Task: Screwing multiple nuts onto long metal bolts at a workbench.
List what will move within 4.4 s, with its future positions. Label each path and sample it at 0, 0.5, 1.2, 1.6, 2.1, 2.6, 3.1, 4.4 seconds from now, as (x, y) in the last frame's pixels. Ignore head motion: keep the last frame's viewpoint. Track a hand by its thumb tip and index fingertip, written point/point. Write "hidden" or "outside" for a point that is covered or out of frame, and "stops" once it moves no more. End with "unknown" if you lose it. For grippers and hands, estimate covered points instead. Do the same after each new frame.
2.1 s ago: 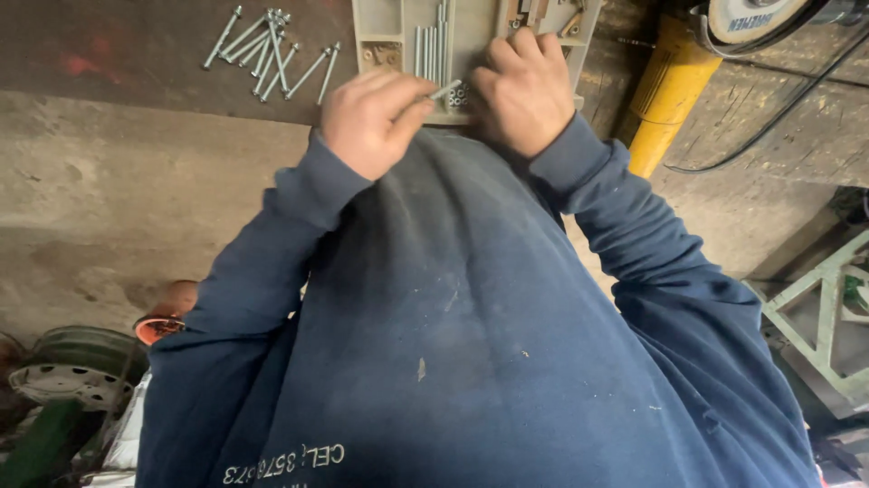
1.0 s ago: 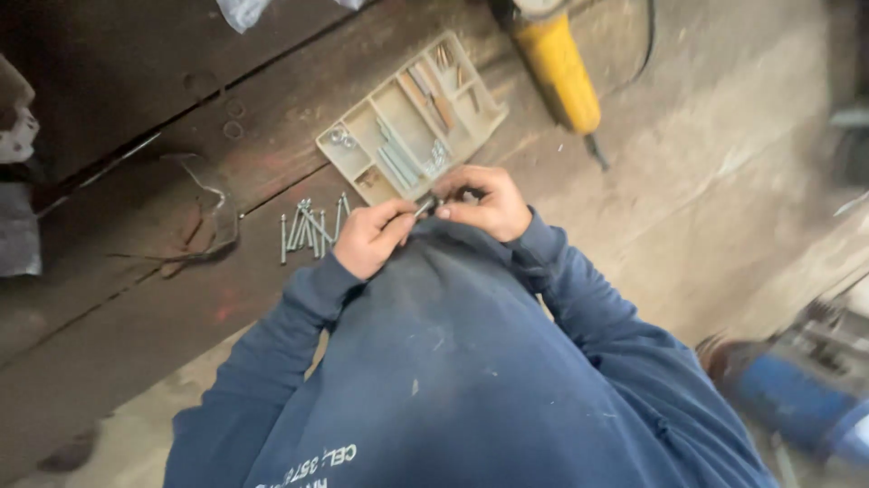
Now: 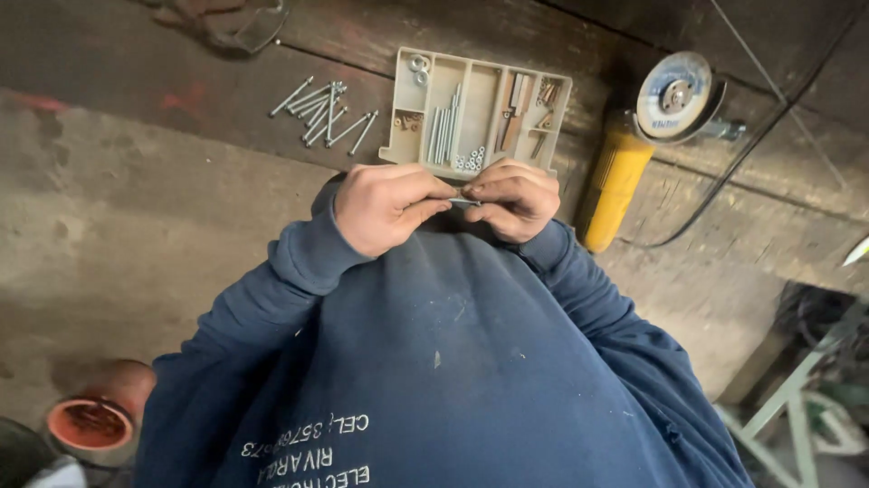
long threaded metal bolt: (458, 201) (486, 199) (513, 198) (507, 201) (490, 199) (496, 203) (495, 210) (493, 214)
small silver nut: (477, 203) (505, 198) (524, 199) (516, 202) (505, 196) (507, 202) (508, 210) (504, 214)
left hand: (446, 205)/(449, 190) (485, 208)/(479, 191) (494, 207)/(505, 191) (488, 205)/(493, 195) (486, 209)/(477, 196) (493, 215)/(482, 202) (493, 217)/(466, 221) (491, 222)/(469, 224)
right hand: (462, 214)/(476, 190) (491, 213)/(503, 188) (506, 225)/(518, 189) (503, 214)/(510, 195) (506, 208)/(503, 175) (492, 223)/(505, 189) (497, 215)/(501, 195) (495, 220)/(494, 200)

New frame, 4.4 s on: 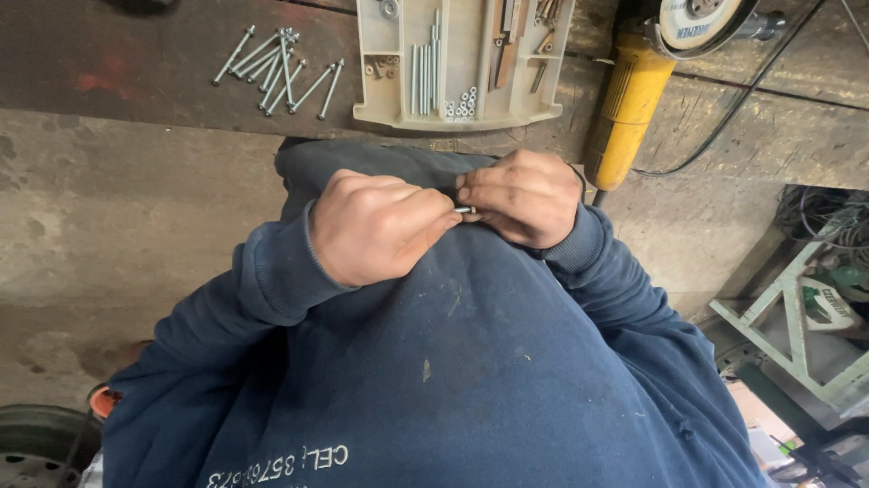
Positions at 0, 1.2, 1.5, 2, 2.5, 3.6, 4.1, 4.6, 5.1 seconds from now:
long threaded metal bolt: (460, 210) (452, 209) (450, 209) (452, 196) (440, 218) (456, 189) (453, 195) (449, 195) (448, 200)
small silver nut: (472, 210) (470, 208) (469, 209) (460, 216) (450, 223) hidden (470, 192) stops
left hand: (457, 219)/(432, 217) (452, 216)/(435, 213) (453, 216)/(440, 210) (451, 205)/(442, 195) (445, 222)/(438, 217) (437, 197)/(448, 184) (443, 204)/(438, 194) (441, 202)/(432, 197) (440, 209)/(432, 202)
right hand: (462, 211)/(464, 190) (455, 212)/(460, 190) (450, 215)/(461, 188) (478, 185)/(479, 206) (461, 228)/(468, 197) (474, 167)/(481, 216) (457, 203)/(460, 183) (447, 209)/(456, 180) (445, 211)/(455, 182)

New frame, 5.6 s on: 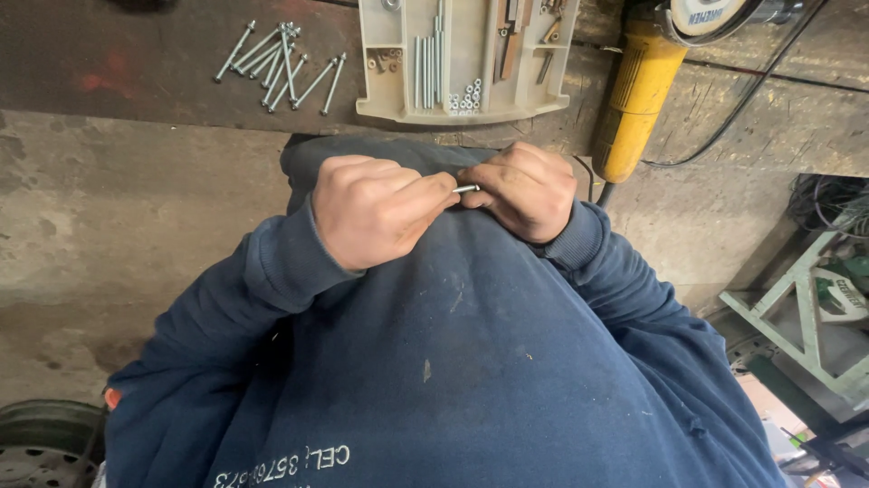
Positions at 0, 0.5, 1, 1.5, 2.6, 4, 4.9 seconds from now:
left hand: (453, 201)/(445, 185) (443, 191)/(447, 178) (439, 190)/(450, 169) (448, 200)/(454, 181) (453, 201)/(453, 181) (451, 198)/(450, 180) (444, 187)/(439, 173)
right hand: (456, 202)/(468, 172) (461, 195)/(468, 178) (475, 162)/(481, 205) (464, 199)/(478, 173) (473, 199)/(484, 186) (471, 199)/(480, 181) (467, 186)/(477, 177)

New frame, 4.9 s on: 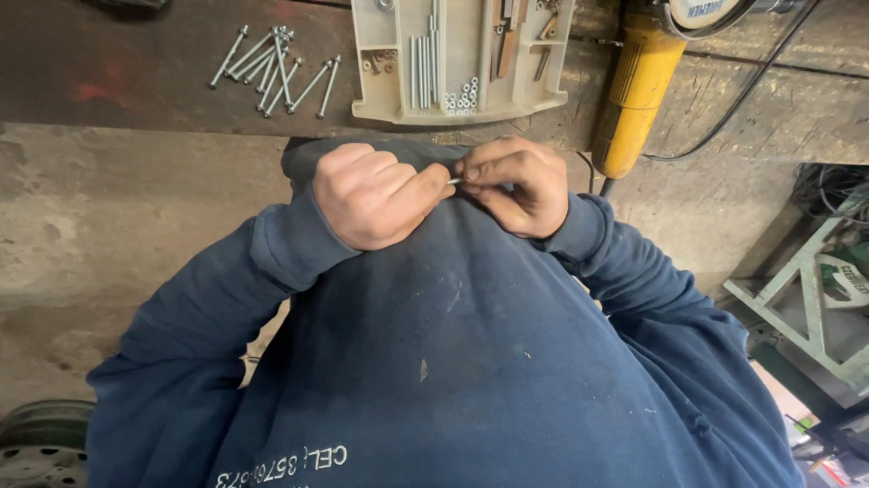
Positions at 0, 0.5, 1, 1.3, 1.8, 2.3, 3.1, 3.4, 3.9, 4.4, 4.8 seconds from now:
long threaded metal bolt: (454, 182) (454, 178) (440, 173) (437, 172) (435, 168) (444, 163) (441, 161) (442, 165) (446, 168) (445, 166) (429, 162)
small silver nut: hidden (430, 59) (430, 59) (438, 82) (450, 120) (463, 158) (454, 155) (454, 160) (455, 168) (455, 164) (445, 160)
left hand: (444, 183)/(439, 170) (440, 184)/(435, 169) (433, 177)/(427, 163) (431, 175)/(424, 161) (431, 174)/(424, 161) (436, 169)/(429, 156) (431, 165)/(432, 147) (420, 173)/(437, 159) (430, 170)/(438, 158) (428, 165)/(436, 158) (431, 164)/(425, 148)
right hand: (467, 182)/(477, 173) (479, 178)/(477, 150) (434, 82)/(434, 60) (440, 73)/(439, 66) (440, 106)/(447, 95) (468, 169)/(473, 143) (456, 154)/(459, 147) (458, 139)/(457, 161) (482, 189)/(463, 165) (476, 172)/(464, 172) (483, 137)/(483, 140)

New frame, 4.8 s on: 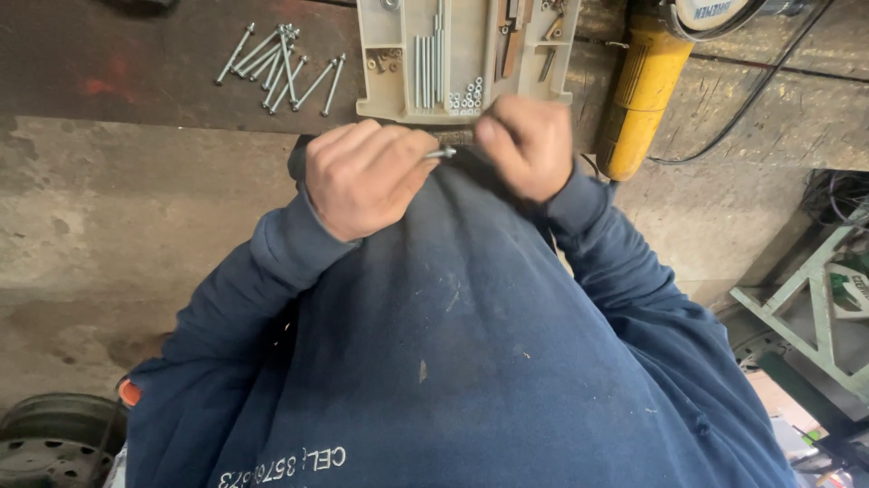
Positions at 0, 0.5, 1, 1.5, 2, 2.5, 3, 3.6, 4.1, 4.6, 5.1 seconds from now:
long threaded metal bolt: (433, 155) (403, 131) (416, 154) (455, 167) (448, 185) (452, 195) (465, 190) (472, 194) (468, 190) stops
small silver nut: (449, 152) (366, 137) (378, 159) hidden hidden hidden hidden hidden hidden hidden hidden
small silver nut: hidden hidden hidden (488, 152) (469, 178) (476, 182) (484, 185) (489, 192) (487, 187) (480, 184) (477, 184)
left hand: (435, 157)/(429, 141) (403, 139)/(395, 125) (409, 165)/(433, 144) (451, 181)/(455, 167) (443, 197)/(442, 181) (439, 201)/(448, 187) (447, 202)/(448, 186) stops
right hand: (488, 130)/(487, 135) (465, 100)/(465, 88) (461, 102)/(474, 90) (486, 164)/(506, 152) (470, 183)/(483, 166) (476, 184)/(481, 175) (492, 207)/(479, 169) (499, 246)/(478, 173) (480, 198)/(483, 172) (484, 191)/(486, 177) (481, 189)/(486, 181)

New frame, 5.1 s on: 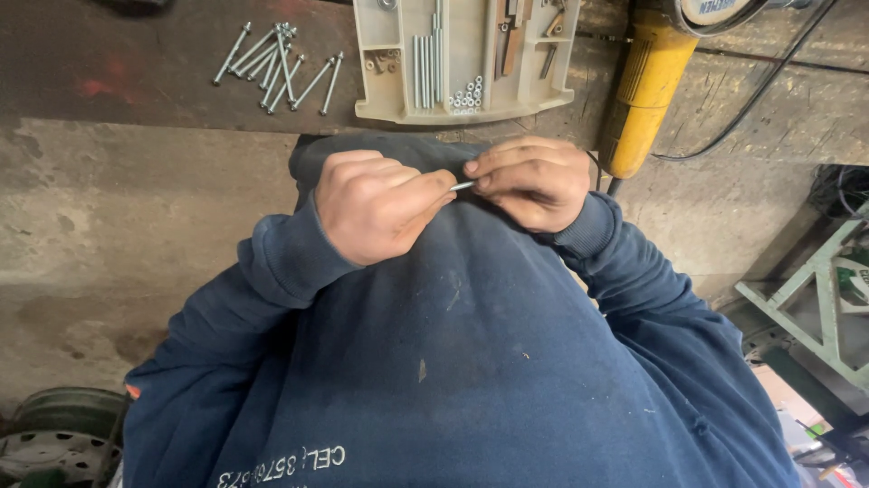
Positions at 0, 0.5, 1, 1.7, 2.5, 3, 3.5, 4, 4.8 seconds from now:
long threaded metal bolt: (459, 187) (460, 186) (402, 142) (226, 52) (215, 54) (215, 54) (215, 54) (215, 54) hidden
small silver nut: (475, 183) (480, 182) (419, 140) (228, 39) (215, 19) (215, 19) (215, 19) (215, 19) hidden
long threaded metal bolt: hidden hidden hidden hidden hidden (410, 83) (433, 132) (439, 147) (500, 181)
small silver nut: hidden hidden hidden hidden hidden hidden (444, 130) (448, 146) (503, 182)
left hand: (449, 199)/(447, 181) (449, 199)/(446, 184) (384, 157)/(386, 151) (223, 60)/(219, 51) (427, 61)/(420, 12) (416, 90)/(420, 65) (428, 136)/(427, 128) (426, 149)/(428, 141) (495, 175)/(494, 176)
right hand: (481, 188)/(486, 179) (522, 193)/(490, 183) (491, 131)/(488, 127) (481, 90)/(486, 89) (508, 99)/(510, 80) (495, 104)/(497, 89) (443, 138)/(445, 117) (453, 154)/(454, 133) (513, 189)/(514, 172)

